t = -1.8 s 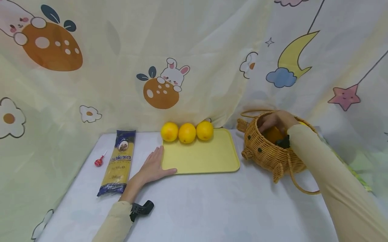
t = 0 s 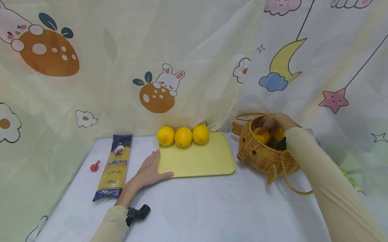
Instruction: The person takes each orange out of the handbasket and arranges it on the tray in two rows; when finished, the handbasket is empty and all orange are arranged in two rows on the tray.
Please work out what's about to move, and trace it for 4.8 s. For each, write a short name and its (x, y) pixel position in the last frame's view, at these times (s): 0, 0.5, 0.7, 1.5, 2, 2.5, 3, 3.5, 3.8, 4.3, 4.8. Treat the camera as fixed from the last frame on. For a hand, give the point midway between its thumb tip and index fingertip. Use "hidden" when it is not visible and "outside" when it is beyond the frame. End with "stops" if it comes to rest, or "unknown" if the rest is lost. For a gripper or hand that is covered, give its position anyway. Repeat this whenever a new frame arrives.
orange: (262, 136) (260, 135) (261, 135) (261, 136) (268, 131) (277, 125) (248, 108) (229, 111) (226, 111) (225, 113) (222, 115)
right hand: (259, 131) (254, 133) (255, 133) (256, 135) (265, 125) (273, 118) (246, 102) (228, 104) (225, 104) (226, 106) (221, 108)

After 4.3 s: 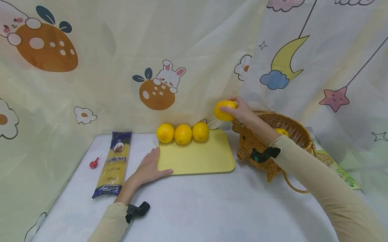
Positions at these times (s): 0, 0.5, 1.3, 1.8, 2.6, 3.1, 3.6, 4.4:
orange: (226, 111) (223, 113) (223, 119) (223, 128) (219, 132) stops
right hand: (226, 104) (222, 106) (219, 112) (216, 123) (213, 127) (217, 119) (230, 132) (260, 142)

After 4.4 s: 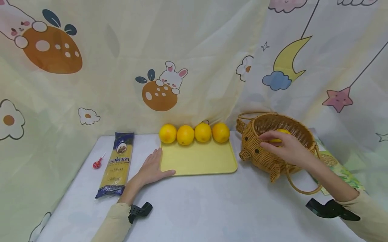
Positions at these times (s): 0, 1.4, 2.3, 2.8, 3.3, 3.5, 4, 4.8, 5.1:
orange: (281, 135) (279, 139) (267, 138) (266, 138) stops
right hand: (262, 142) (271, 132) (262, 133) stops

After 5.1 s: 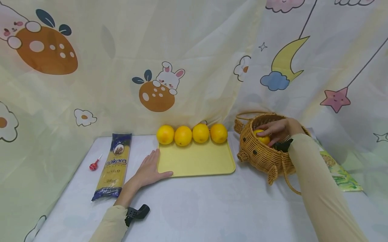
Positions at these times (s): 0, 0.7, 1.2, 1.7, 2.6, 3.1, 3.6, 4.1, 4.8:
orange: (262, 137) (262, 135) (267, 131) (269, 112) (205, 117) (174, 126) (164, 140) (163, 148) (164, 153)
right hand: (258, 132) (259, 130) (265, 126) (271, 106) (201, 113) (170, 124) (159, 139) (158, 147) (160, 152)

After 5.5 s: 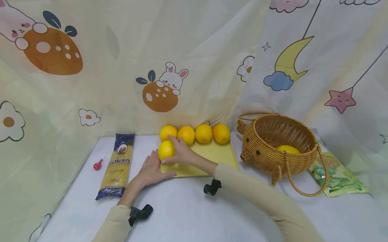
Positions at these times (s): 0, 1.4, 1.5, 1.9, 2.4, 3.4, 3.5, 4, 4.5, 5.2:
right hand: (166, 148) (238, 153) (243, 146) (266, 118) (268, 133) (262, 139) (261, 141) (263, 150) (263, 153) (262, 149)

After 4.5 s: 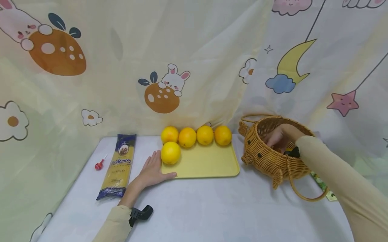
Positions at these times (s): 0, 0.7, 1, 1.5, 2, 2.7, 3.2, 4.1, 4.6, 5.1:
orange: hidden hidden hidden hidden (268, 142) (273, 122) (240, 109) (219, 125) (218, 130) (217, 134)
right hand: (265, 156) (263, 152) (262, 152) (262, 149) (263, 138) (271, 114) (242, 101) (219, 119) (217, 126) (213, 131)

